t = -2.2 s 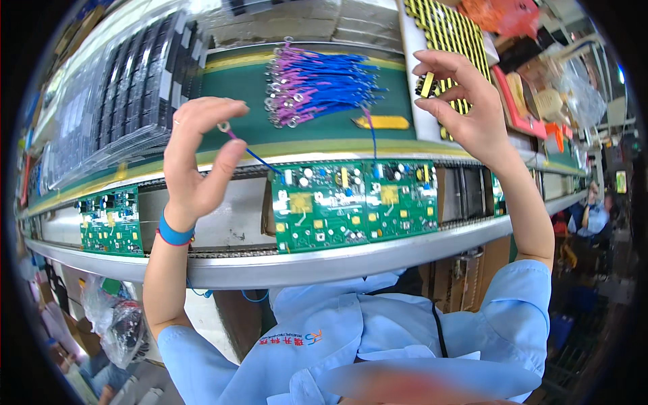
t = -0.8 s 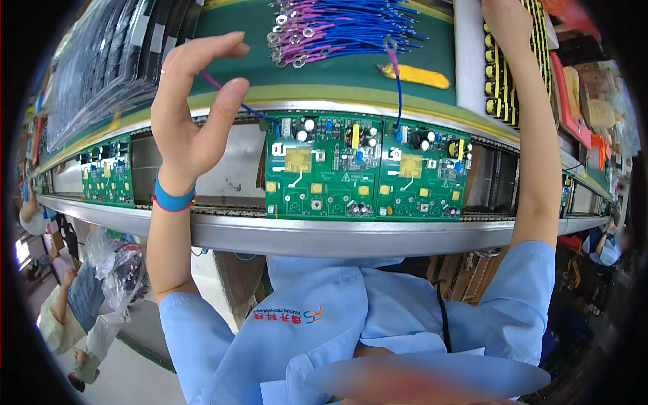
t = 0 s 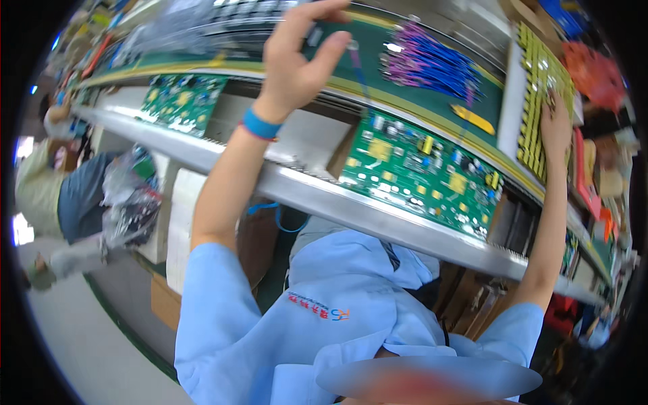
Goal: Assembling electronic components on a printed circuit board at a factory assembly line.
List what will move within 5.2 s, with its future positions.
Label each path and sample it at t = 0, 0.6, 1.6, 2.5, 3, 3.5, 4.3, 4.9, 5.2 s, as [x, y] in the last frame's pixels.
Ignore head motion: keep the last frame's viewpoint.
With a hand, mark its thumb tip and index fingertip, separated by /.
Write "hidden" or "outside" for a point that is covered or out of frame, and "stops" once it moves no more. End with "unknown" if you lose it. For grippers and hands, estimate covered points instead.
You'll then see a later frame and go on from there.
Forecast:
clear plastic tray lid: [218, 15] [218, 15] outside outside [550, 337] [461, 334] [453, 325] [485, 305] [485, 302]
left hand: [346, 39]/[346, 4] [250, 17]/[232, 2] [165, 17]/[146, 2] [220, 7]/outside [471, 205]/[495, 228] [474, 201]/[499, 212] [437, 181]/[466, 192] [387, 144]/[425, 136] [340, 112]/[367, 89]
right hand: [548, 101]/[552, 87] [544, 103]/[544, 93] [541, 103]/[541, 93] [566, 126]/[556, 94] [571, 356]/[579, 353] [473, 342]/[480, 350] [448, 332]/[455, 334] [465, 302]/[479, 293] [470, 303]/[479, 296]

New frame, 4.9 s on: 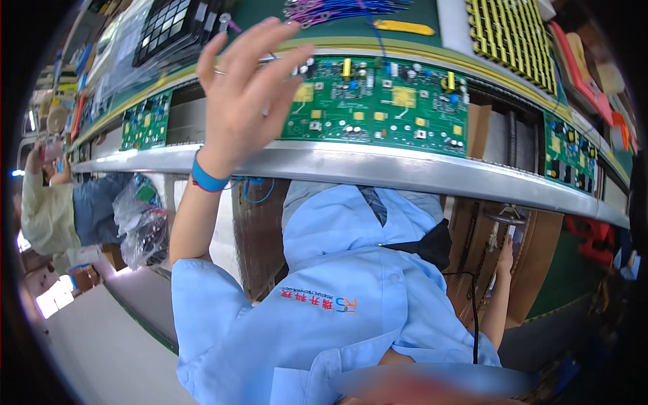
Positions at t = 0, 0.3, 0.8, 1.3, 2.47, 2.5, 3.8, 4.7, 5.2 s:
black cube relay: hidden hidden hidden hidden [192, 12] [192, 11] [402, 124] stops
black cube relay: hidden hidden hidden hidden hidden hidden [426, 139] [471, 127] [476, 119]
black cube relay: hidden hidden hidden hidden hidden hidden [290, 87] [333, 121] [333, 121]
black cube relay: hidden hidden hidden hidden hidden hidden [261, 101] [271, 102] [276, 103]
left hand: [289, 79]/[311, 52] [239, 72]/[239, 42] [268, 70]/[275, 43] [214, 58]/[212, 33] [189, 36]/[197, 4] [190, 36]/[198, 1] [294, 113]/[310, 73] [325, 136]/[347, 98] [281, 127]/[290, 86]
right hand: [494, 243]/[507, 230] [501, 244]/[508, 234] [510, 241]/[514, 236] [581, 185]/[585, 171] [199, 16]/outside [196, 10]/outside [414, 142]/[398, 98] [446, 162]/[451, 120] [483, 136]/[460, 94]

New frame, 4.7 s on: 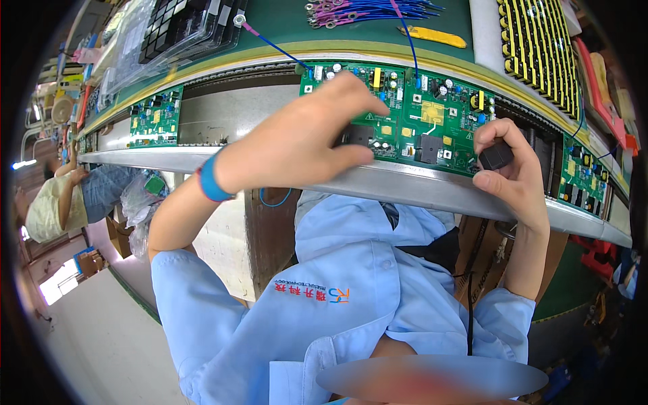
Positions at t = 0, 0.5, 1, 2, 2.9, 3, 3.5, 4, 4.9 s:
green circuit board panel: [402, 116] [402, 116] [402, 116] [402, 116] [452, 123] [478, 133] [528, 150] [562, 167] [602, 190]
green circuit board panel: [155, 118] [155, 118] [155, 118] [155, 118] [155, 118] [155, 118] [155, 118] [155, 118] [173, 109]
black cube relay: [428, 149] [428, 149] [428, 149] [428, 149] [484, 161] [505, 168] [542, 183] [574, 194] hidden
black cube relay: [496, 156] [502, 149] [489, 162] [473, 156] [512, 169] [528, 176] [561, 189] [588, 201] hidden
black cube relay: [359, 137] [359, 137] [359, 137] [359, 137] [424, 145] [451, 152] [505, 170] [555, 184] hidden
black cube relay: [294, 111] [299, 111] [320, 134] [319, 135] [379, 139] [408, 144] [468, 159] [532, 175] hidden
left hand: [352, 153]/[377, 115] [306, 139]/[316, 95] [315, 156]/[332, 118] [291, 119]/[295, 88] [341, 118]/[354, 97] [365, 124]/[381, 101] [412, 134]/[440, 111] [386, 134]/[408, 113] [126, 130]/[118, 135]
right hand: [468, 187]/[478, 146] [508, 170]/[489, 120] [485, 179]/[478, 129] [475, 175]/[472, 127] [422, 199]/[412, 165] [401, 198]/[383, 166] [434, 175]/[436, 167] [508, 186]/[509, 173] [582, 196]/[581, 179]

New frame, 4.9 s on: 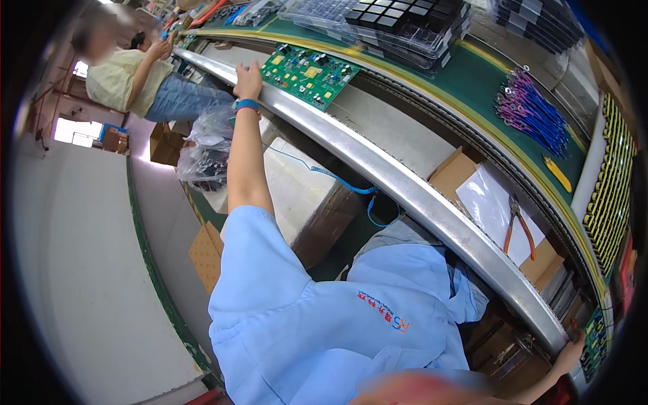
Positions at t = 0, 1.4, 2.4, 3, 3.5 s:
green circuit board panel: [307, 76] [500, 208] stops
left hand: [254, 59]/[240, 58] [476, 129]/[464, 121] [525, 62]/[530, 41] outside [470, 29]/[478, 21]
right hand: [575, 341]/[581, 327] [593, 205]/[594, 195] [600, 132]/[606, 122] [603, 126]/[604, 124] [603, 120]/[605, 120]

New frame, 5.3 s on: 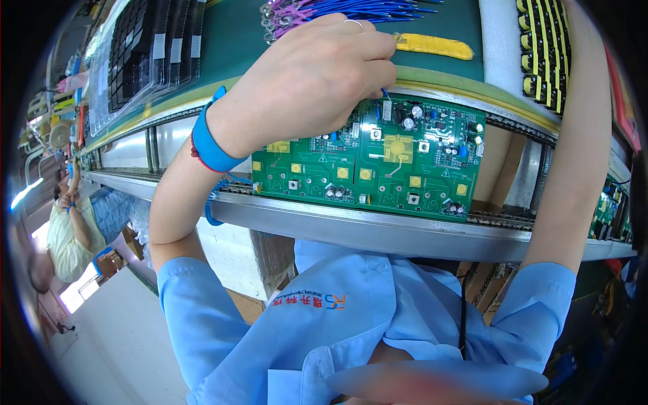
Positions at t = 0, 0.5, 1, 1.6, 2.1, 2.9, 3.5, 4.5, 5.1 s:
blue wire with ring terminal: [385, 91] [397, 41] [360, 117] [378, 67] stops
blue wire with ring terminal: hidden hidden hidden [314, 61] [259, 75] [242, 89] [247, 92] hidden hidden
yellow and black transformer: hidden hidden [554, 40] [466, 130] [467, 131] [465, 128] [466, 130] [443, 135] [443, 135]
yellow and black transformer: hidden hidden hidden hidden hidden hidden hidden [494, 149] [391, 137]
left hand: [366, 90]/[372, 84] [360, 106]/[377, 92] [347, 107]/[359, 97] [316, 86]/[300, 37] [252, 81]/[243, 79] [235, 91]/[228, 91] [236, 92]/[232, 91] [239, 95]/[237, 101] [252, 102]/[245, 108]

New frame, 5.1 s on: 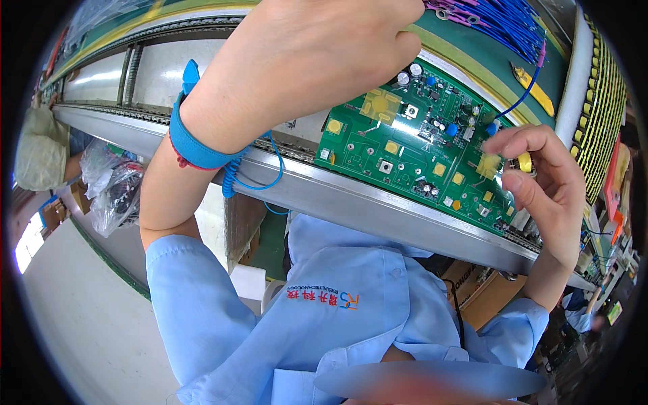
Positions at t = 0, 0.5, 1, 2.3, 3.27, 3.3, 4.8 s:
yellow and black transformer: [521, 162] [491, 133] [481, 109] [455, 102] stops
black cube relay: hidden hidden hidden hidden [528, 170] [513, 185] [473, 202]
black cube relay: hidden hidden hidden hidden [558, 192] [540, 206] [507, 228]
left hand: [383, 42]/[370, 44] [359, 35]/[360, 35] [423, 19]/[429, 13] unknown
right hand: [504, 180]/[504, 147] [488, 159]/[480, 114] [485, 130]/[480, 86] unknown

